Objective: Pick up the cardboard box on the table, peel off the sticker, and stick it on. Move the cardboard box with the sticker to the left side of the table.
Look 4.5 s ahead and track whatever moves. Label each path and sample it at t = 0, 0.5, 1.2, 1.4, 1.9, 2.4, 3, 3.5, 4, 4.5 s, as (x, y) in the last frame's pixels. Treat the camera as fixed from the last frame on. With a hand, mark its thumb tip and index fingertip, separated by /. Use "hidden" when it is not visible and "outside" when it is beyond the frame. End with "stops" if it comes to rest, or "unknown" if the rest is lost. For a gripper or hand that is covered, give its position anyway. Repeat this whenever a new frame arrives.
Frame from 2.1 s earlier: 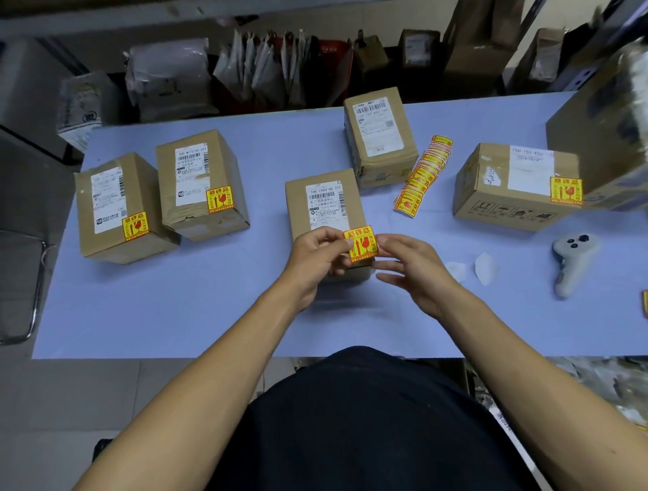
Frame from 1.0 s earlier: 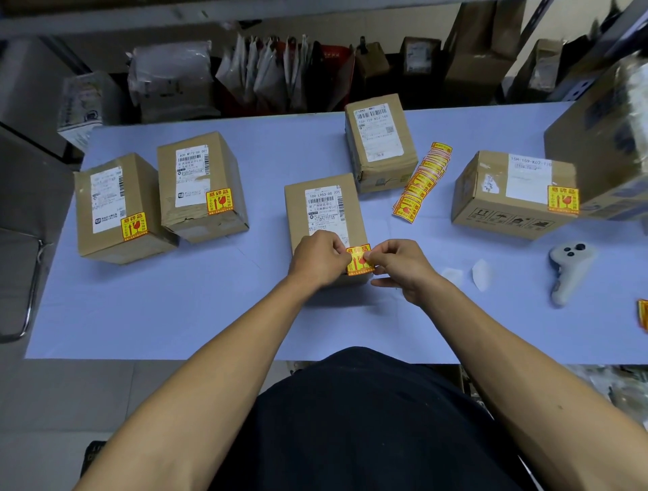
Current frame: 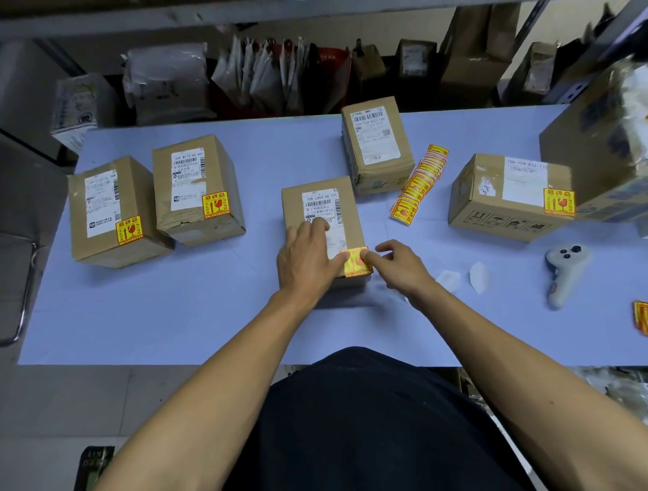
cardboard box with white shipping label: (323, 228) (323, 228) (321, 230) (322, 231) (291, 183) (279, 157) stops
yellow and red fragile sticker: (355, 262) (355, 262) (355, 268) (356, 267) (323, 214) (308, 185) (309, 188) (306, 183) (303, 178) (303, 178)
left hand: (343, 252)/(324, 231) (332, 256)/(309, 224) (307, 226)/(300, 223) (306, 226)/(300, 225) (273, 174)/(270, 179) (262, 143)/(262, 155) (262, 149)/(247, 155) (337, 158)/(322, 125) (368, 144)/(352, 117) (370, 146)/(348, 122)
right hand: (362, 248)/(374, 249) (340, 260)/(363, 241) (339, 217)/(350, 218) (340, 217)/(348, 218) (306, 164)/(320, 172) (290, 135)/(296, 151) (305, 143)/(318, 158) (388, 152)/(396, 127) (389, 138)/(406, 114) (386, 145)/(407, 130)

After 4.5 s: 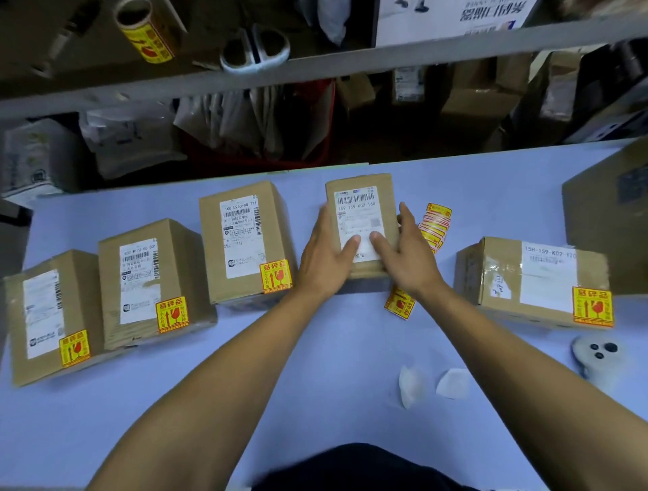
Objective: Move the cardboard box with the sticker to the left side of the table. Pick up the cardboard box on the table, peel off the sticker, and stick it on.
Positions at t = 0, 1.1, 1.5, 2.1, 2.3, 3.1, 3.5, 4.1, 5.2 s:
smaller cardboard box with white shipping label: (361, 226) (350, 330) (336, 369) stops
yellow and red fragile sticker: (401, 304) (401, 304) (401, 304) (401, 304) (401, 304) (402, 313) (398, 337) (335, 377) (323, 450)
left hand: (354, 233)/(326, 200) (332, 323)/(337, 313) (318, 362)/(320, 350) (364, 370)/(350, 322) (363, 368)/(349, 322) (362, 369)/(350, 323) (355, 363)/(347, 325) (326, 386)/(321, 386) (327, 448)/(336, 438)
right hand: (374, 231)/(400, 203) (367, 329)/(358, 316) (351, 368)/(345, 352) (404, 339)/(409, 317) (396, 327)/(408, 298) (405, 325)/(406, 320) (405, 333)/(394, 338) (389, 407)/(370, 374) (344, 453)/(339, 480)

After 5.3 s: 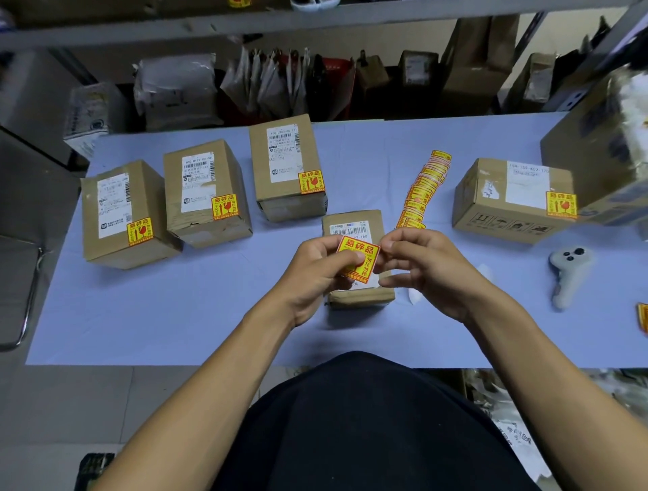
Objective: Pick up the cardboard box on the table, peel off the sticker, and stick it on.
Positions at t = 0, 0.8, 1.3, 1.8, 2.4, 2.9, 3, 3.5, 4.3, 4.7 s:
yellow and red fragile sticker: (357, 259) (367, 252) (374, 254) (372, 248) (365, 245) (368, 242) (366, 244) (375, 259) (382, 284) (381, 285)
left hand: (360, 255)/(369, 248) (370, 247)/(358, 233) (368, 246)/(375, 250) (351, 245)/(358, 245) (346, 246)/(350, 247) (337, 243)/(347, 244) (343, 247)/(350, 249) (363, 252)/(365, 254) (366, 273)/(366, 280) (370, 275)/(359, 279)
right hand: (379, 244)/(377, 251) (378, 238)/(372, 248) (378, 242)/(371, 253) (437, 259)/(429, 265) (402, 261)/(401, 241) (375, 246)/(378, 243) (376, 250)/(378, 246) (388, 245)/(384, 249) (390, 274)/(394, 278) (386, 274)/(394, 278)

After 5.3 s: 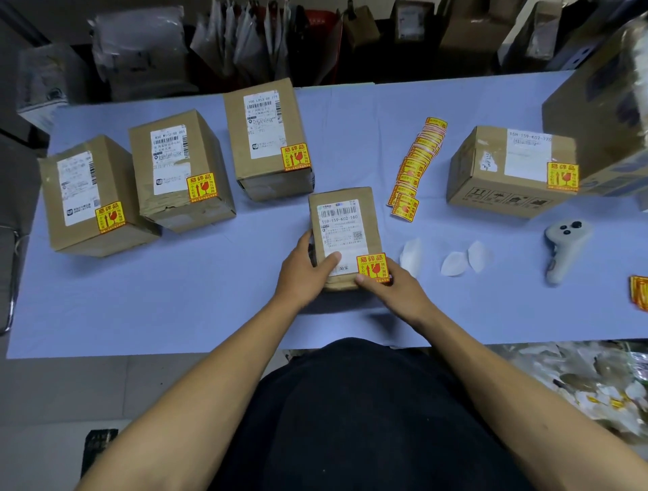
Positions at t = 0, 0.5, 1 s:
smaller cardboard box with white shipping label: (346, 238) (345, 236) (361, 186)
yellow and red fragile sticker: (373, 268) (368, 268) (381, 221)
left hand: (337, 252)/(318, 228) (340, 233)/(330, 222) (352, 184)/(348, 174)
right hand: (354, 275)/(360, 261) (357, 228)/(354, 223) (378, 179)/(368, 181)

